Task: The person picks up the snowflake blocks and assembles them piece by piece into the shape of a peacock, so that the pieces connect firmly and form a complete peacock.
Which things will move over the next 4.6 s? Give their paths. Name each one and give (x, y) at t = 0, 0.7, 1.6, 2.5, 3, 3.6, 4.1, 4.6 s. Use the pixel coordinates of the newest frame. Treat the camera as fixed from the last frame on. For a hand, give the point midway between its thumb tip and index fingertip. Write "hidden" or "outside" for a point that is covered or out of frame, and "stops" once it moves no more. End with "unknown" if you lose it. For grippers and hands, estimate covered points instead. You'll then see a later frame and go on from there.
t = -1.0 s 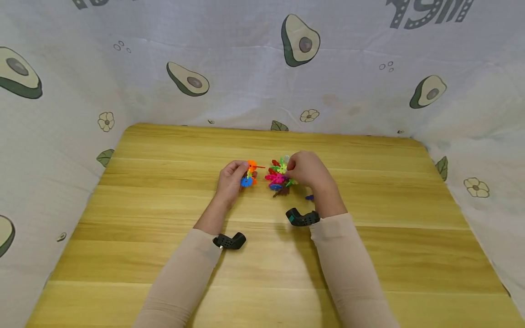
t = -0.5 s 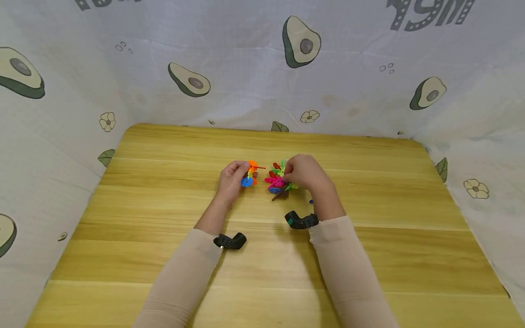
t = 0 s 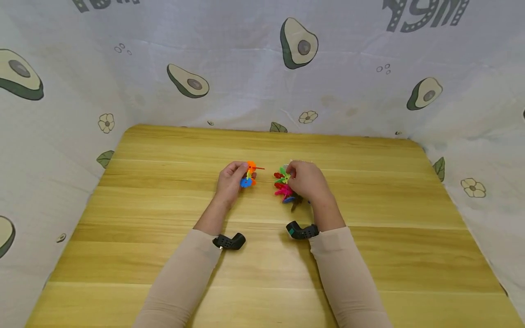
large multicolored snowflake block peacock body: (285, 185) (279, 175) (276, 172) (271, 171) (263, 174) stops
left hand: (258, 166) (257, 165) (260, 168) (261, 168) (261, 165) (269, 173) stops
right hand: (299, 177) (291, 163) (288, 162) (284, 161) (277, 164) (276, 168) (307, 168) (326, 192)

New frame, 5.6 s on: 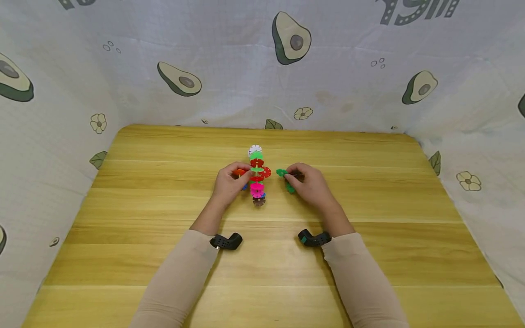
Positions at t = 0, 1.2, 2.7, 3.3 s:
orange and blue snowflake block piece: (241, 175) (242, 175) (243, 174) (265, 187)
large multicolored snowflake block peacock body: (258, 174) (258, 175) (260, 166) (272, 167)
green and blue snowflake block piece: (286, 180) (276, 182) (273, 167) hidden
left hand: (262, 171) (263, 171) (264, 167) (281, 177)
right hand: (295, 176) (288, 176) (281, 168) (299, 160)

